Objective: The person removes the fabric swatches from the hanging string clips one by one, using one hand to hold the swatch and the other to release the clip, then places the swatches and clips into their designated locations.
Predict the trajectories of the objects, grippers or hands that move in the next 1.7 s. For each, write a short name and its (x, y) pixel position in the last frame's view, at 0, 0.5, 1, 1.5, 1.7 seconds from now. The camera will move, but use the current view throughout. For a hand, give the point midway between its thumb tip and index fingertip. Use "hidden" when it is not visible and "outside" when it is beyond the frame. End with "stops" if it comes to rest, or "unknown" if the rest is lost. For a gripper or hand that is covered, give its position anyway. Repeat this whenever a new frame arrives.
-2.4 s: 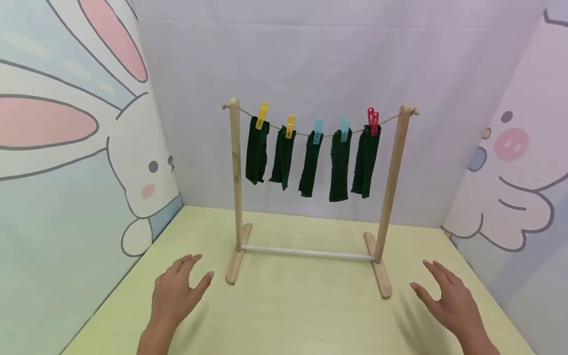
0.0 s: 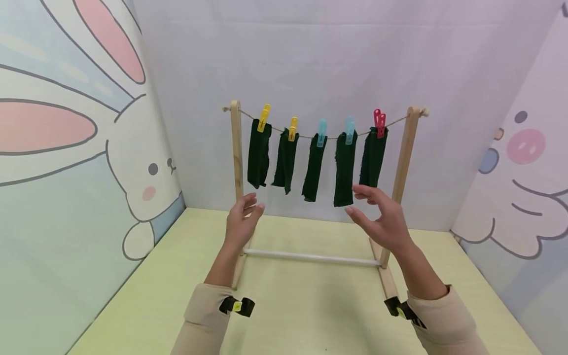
left hand: (258, 200) (261, 192) (259, 178) (243, 184) (242, 184)
right hand: (353, 202) (342, 182) (335, 158) (321, 130) (313, 120)

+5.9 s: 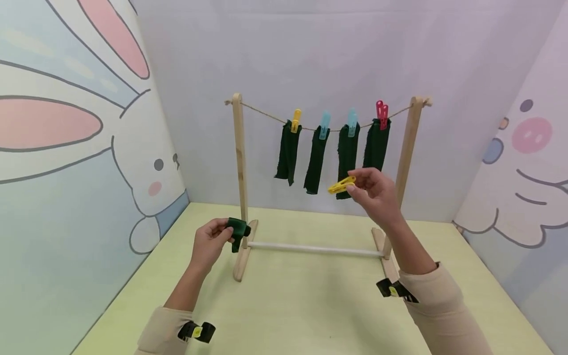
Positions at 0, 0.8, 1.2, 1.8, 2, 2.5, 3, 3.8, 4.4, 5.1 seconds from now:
dark green fabric swatch: (238, 230) (219, 233) (209, 235) (193, 234) (189, 238) (184, 255) (177, 263) (170, 276) (165, 277) (165, 277)
yellow clothespin: (342, 185) (363, 225) (363, 238) (368, 256) (369, 260) (369, 263) (370, 264) (368, 266) stops
left hand: (230, 229) (207, 233) (197, 235) (181, 235) (175, 239) (165, 263) (155, 285) (142, 305) (140, 298) (157, 281)
right hand: (352, 180) (373, 223) (373, 243) (377, 264) (377, 269) (377, 272) (379, 272) (377, 273) (379, 271) (380, 259)

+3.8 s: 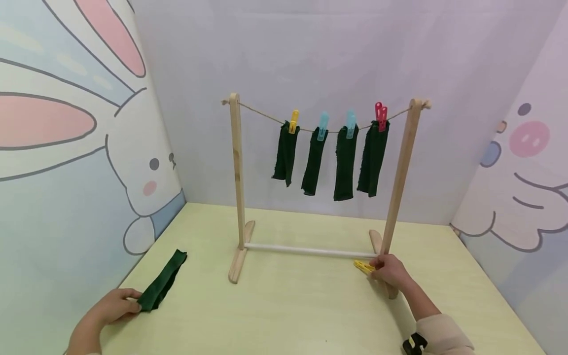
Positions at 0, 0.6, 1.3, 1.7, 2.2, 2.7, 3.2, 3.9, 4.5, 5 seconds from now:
left hand: (135, 308) (133, 301) (151, 283) (163, 270) (181, 254) (197, 240) (217, 228) (240, 215) (256, 197) (265, 184)
right hand: (374, 276) (376, 273) (377, 262) (375, 249) (369, 231) (368, 214) (362, 203) (354, 175) (349, 152) (345, 131)

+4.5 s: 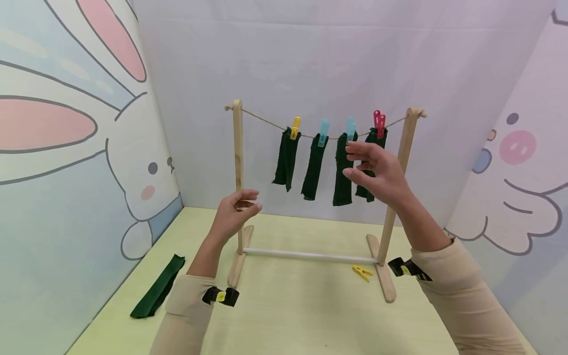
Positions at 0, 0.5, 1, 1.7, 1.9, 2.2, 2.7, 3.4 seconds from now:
left hand: (257, 201) (266, 188) (274, 180) (287, 182) (285, 185) (283, 187) (281, 188) unknown
right hand: (350, 157) (347, 137) (333, 127) (316, 126) (309, 125) (302, 122) (296, 124) unknown

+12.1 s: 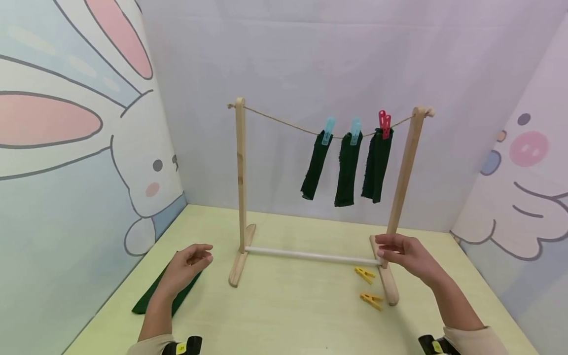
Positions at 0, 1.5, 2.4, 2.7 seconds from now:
left hand: (208, 256) (268, 220) (296, 199) (304, 190)
right hand: (381, 250) (368, 186) (355, 152) (347, 141)

